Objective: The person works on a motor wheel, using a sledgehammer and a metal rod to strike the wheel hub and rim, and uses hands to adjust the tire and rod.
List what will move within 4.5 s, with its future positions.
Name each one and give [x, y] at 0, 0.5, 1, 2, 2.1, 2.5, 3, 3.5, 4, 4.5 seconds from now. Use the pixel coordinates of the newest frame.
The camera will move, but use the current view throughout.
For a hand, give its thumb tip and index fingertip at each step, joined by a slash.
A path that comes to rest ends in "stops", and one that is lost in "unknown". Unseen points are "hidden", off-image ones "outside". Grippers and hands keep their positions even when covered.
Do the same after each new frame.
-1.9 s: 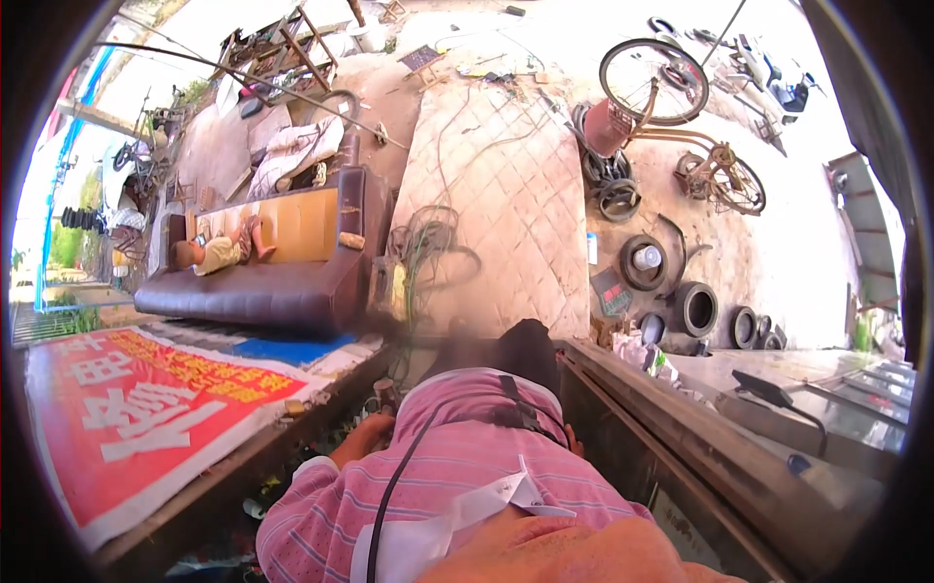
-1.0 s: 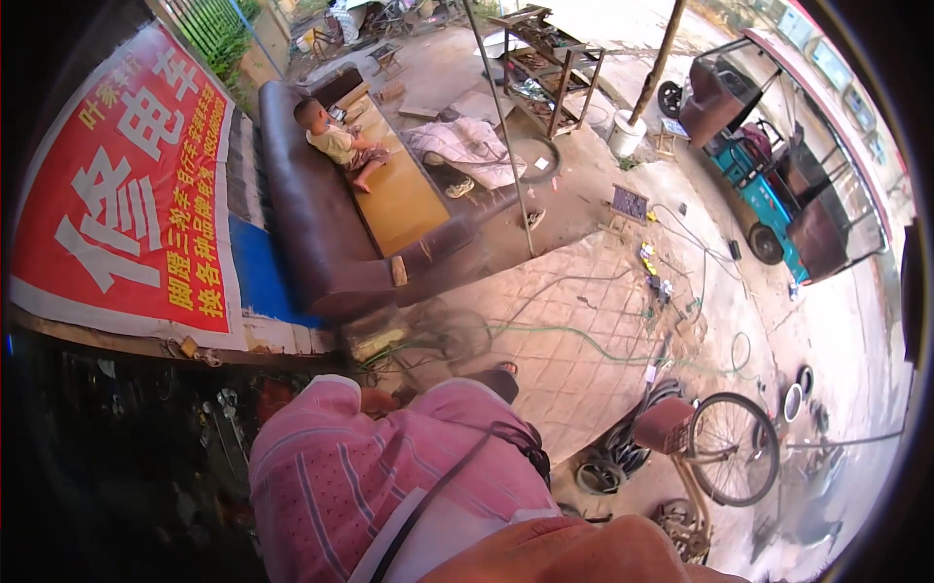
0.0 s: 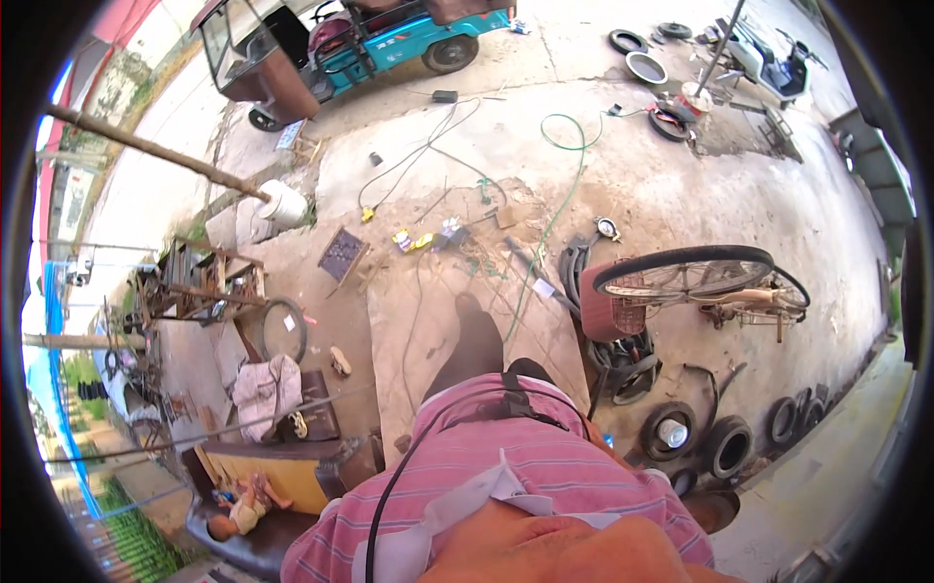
sledgehammer with wooden handle: hidden hidden hidden [501, 31] [510, 29] [525, 7] outside outside outside outside
long dark metal rod: [594, 399] [567, 300] [625, 189] [628, 77] [635, 69] [638, 38] [627, 15] outside outside outside
left hand: [419, 446]/[416, 453] [403, 297]/[399, 303] [457, 172]/[453, 175] [506, 36]/[504, 37] [515, 33]/[512, 34] [543, 17]/[541, 17] outside outside outside outside
right hand: [577, 418]/[576, 423] [574, 307]/[569, 318] [617, 182]/[608, 197] [617, 76]/[612, 80] [625, 66]/[621, 69] [638, 34]/[634, 38] [622, 14]/[618, 14] outside outside outside

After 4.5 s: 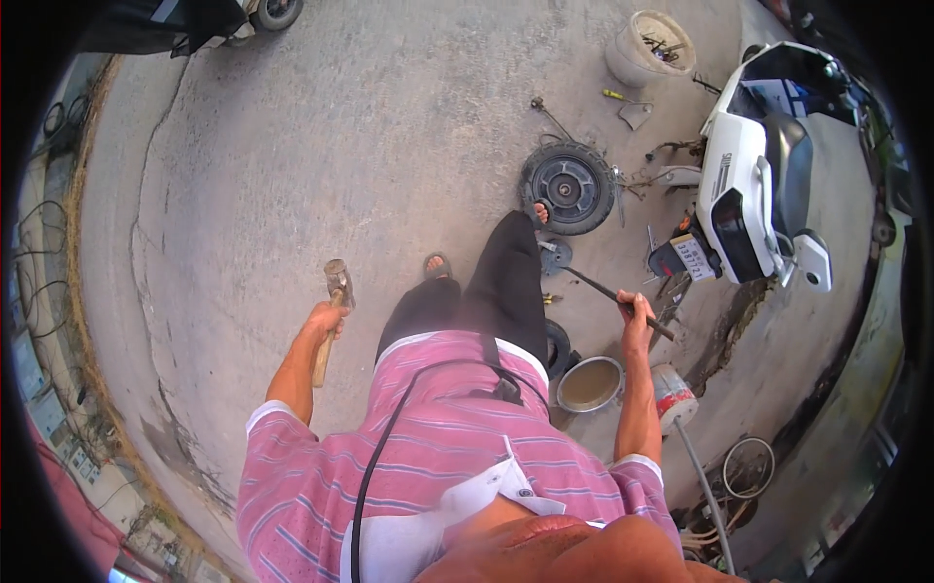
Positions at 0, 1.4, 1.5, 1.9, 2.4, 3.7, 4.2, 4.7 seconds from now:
sledgehammer with wooden handle: [336, 297] [497, 155] [513, 145] [516, 77] [472, 149] [505, 151] [544, 87] [477, 178]
long dark metal rod: [616, 299] [543, 148] [541, 145] [536, 146] [529, 158] [532, 166] [531, 160] [524, 185]
left hand: [347, 311]/[343, 315] [521, 170]/[517, 167] [525, 160]/[521, 158] [543, 114]/[531, 109] [492, 165]/[481, 167] [521, 169]/[513, 167] [549, 106]/[546, 108] [500, 194]/[492, 201]
right hand: [637, 298]/[623, 298] [535, 142]/[535, 139] [534, 139]/[534, 136] [527, 142]/[527, 139] [519, 152]/[519, 149] [525, 160]/[521, 155] [522, 162]/[521, 158] [514, 187]/[513, 184]

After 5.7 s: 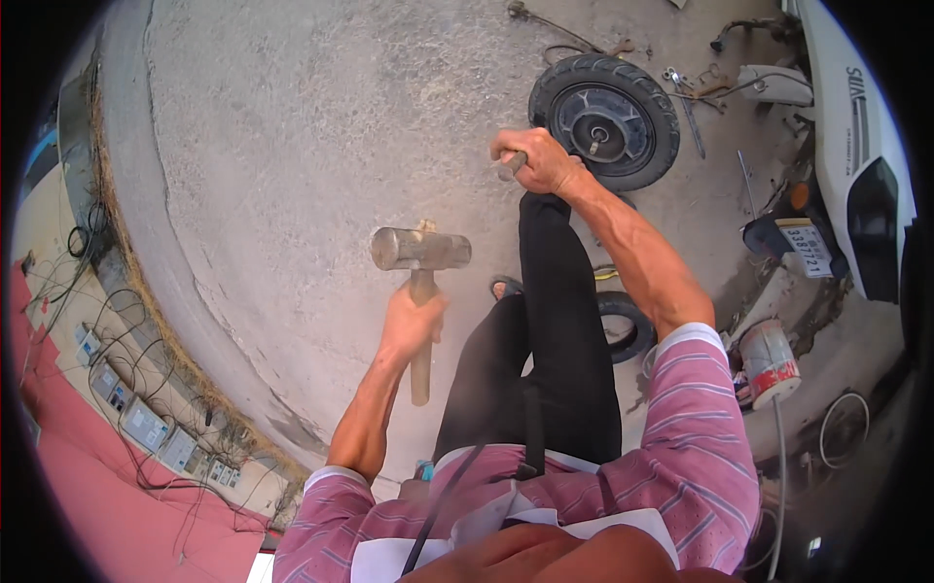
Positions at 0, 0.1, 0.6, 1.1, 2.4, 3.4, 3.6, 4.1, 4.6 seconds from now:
sledgehammer with wooden handle: [422, 277] [410, 282] [326, 296] [382, 268] [397, 166] stops
long dark metal rod: [522, 156] [526, 164] [500, 158] [491, 174] [553, 228] [569, 202] [567, 198] [615, 173] [611, 162]
left hand: [444, 294]/[435, 297] [439, 301]/[430, 308] [365, 315]/[364, 325] [410, 275]/[408, 272] [374, 199]/[371, 193] [568, 178]/[583, 193] [566, 174]/[578, 186] [595, 133]/[616, 148] [598, 116]/[616, 137]
right hand: [505, 158]/[496, 154] [510, 165]/[502, 162] [486, 156]/[477, 154] [474, 177]/[466, 173] [554, 275]/[565, 249] [581, 236]/[566, 226] [570, 229]/[559, 222] [652, 281]/[619, 250] [643, 239]/[615, 205]

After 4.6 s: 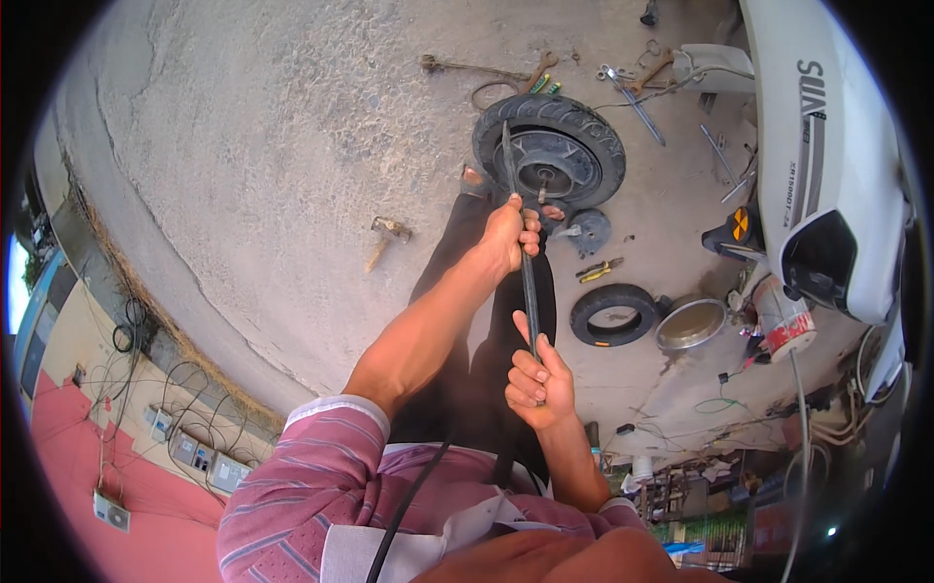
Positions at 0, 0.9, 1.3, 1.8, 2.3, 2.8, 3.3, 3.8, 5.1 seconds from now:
long dark metal rod: [524, 259] [609, 272] [608, 318] [601, 296] [668, 284] [680, 274] [683, 286] [696, 279] [682, 270]
motor wheel with black tire: [547, 156] [547, 156] [547, 156] [547, 156] [549, 146] [558, 155] [571, 151] [558, 170] [544, 184]
left hand: [517, 195]/[535, 215] [603, 198]/[617, 221] [609, 264]/[617, 288] [608, 239]/[609, 260] [539, 118]/[532, 75] [551, 142]/[557, 104] [581, 176]/[600, 148] [561, 234]/[592, 202] [504, 187]/[492, 173]
right hand: [546, 337]/[521, 314] [619, 337]/[606, 311] [606, 398]/[593, 375] [608, 342]/[595, 327] [669, 341]/[665, 333] [687, 315]/[681, 322] [684, 320]/[679, 328] [706, 295]/[709, 311] [701, 298]/[699, 312]

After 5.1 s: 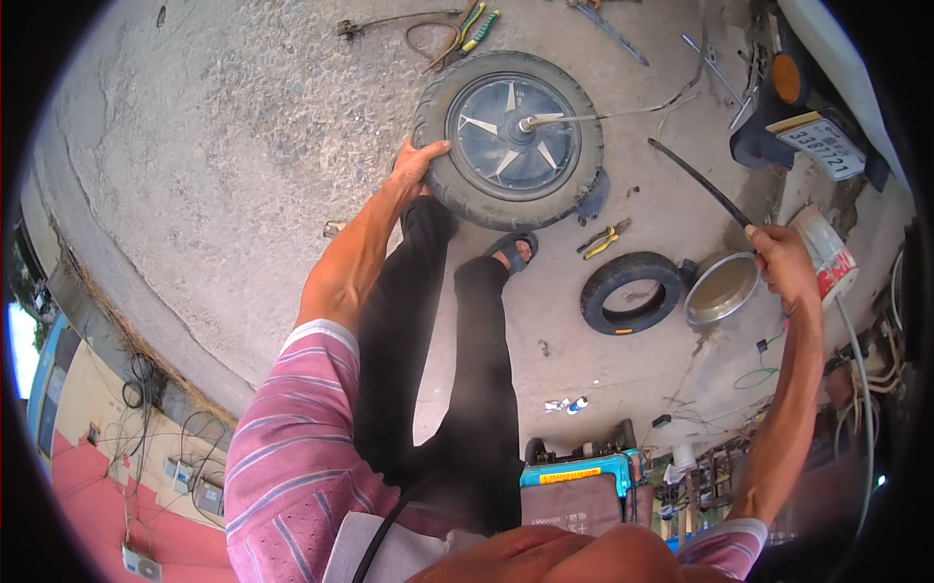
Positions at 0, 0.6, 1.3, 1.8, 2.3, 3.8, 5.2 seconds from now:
long dark metal rod: [715, 194] [705, 188] [699, 203] [682, 201] [650, 267] [417, 235] [452, 260]
motor wheel with black tire: [508, 140] [502, 107] [500, 127] [498, 122] [481, 126] [469, 124] [469, 124]
left hand: [451, 144]/[437, 136] [448, 120]/[418, 80] [432, 162]/[395, 140] [431, 126]/[407, 96] [408, 132]/[387, 116] [415, 161]/[427, 173] [428, 176]/[440, 183]
right hand: [753, 228]/[753, 249] [735, 228]/[738, 251] [722, 251]/[732, 253] [699, 258]/[709, 262] [676, 395]/[670, 377] [413, 295]/[392, 323] [447, 285]/[429, 319]

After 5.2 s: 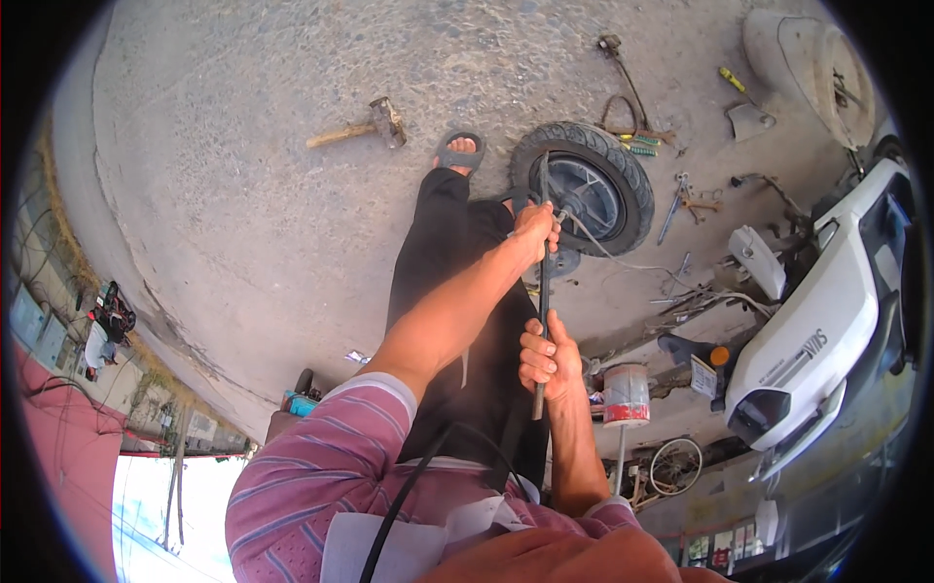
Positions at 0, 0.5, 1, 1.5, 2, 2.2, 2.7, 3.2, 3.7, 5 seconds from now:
sledgehammer with wooden handle: [368, 128] [368, 128] [368, 128] [380, 136] [399, 411] [446, 390] [456, 356] [269, 527] [280, 445] [384, 380]
long dark metal rod: [544, 284] [537, 269] [545, 263] [518, 258] [503, 258] [513, 232] [514, 256] [488, 232] [480, 218] [461, 194]
left hand: [549, 199]/[554, 215] [545, 183]/[549, 202] [388, 148]/[377, 129] [377, 157]/[370, 152] [406, 397]/[416, 357] [446, 397]/[451, 371] [460, 355]/[452, 346] [349, 425]/[346, 433] [330, 433]/[315, 429] [396, 372]/[396, 338]
right hand: [554, 310]/[543, 328] [547, 285]/[536, 303] [561, 294]/[548, 309] [536, 277]/[519, 287] [518, 215]/[508, 223] [523, 205]/[514, 212] [538, 205]/[538, 227] [507, 199]/[499, 210] [495, 183]/[490, 199] [468, 174]/[472, 180]

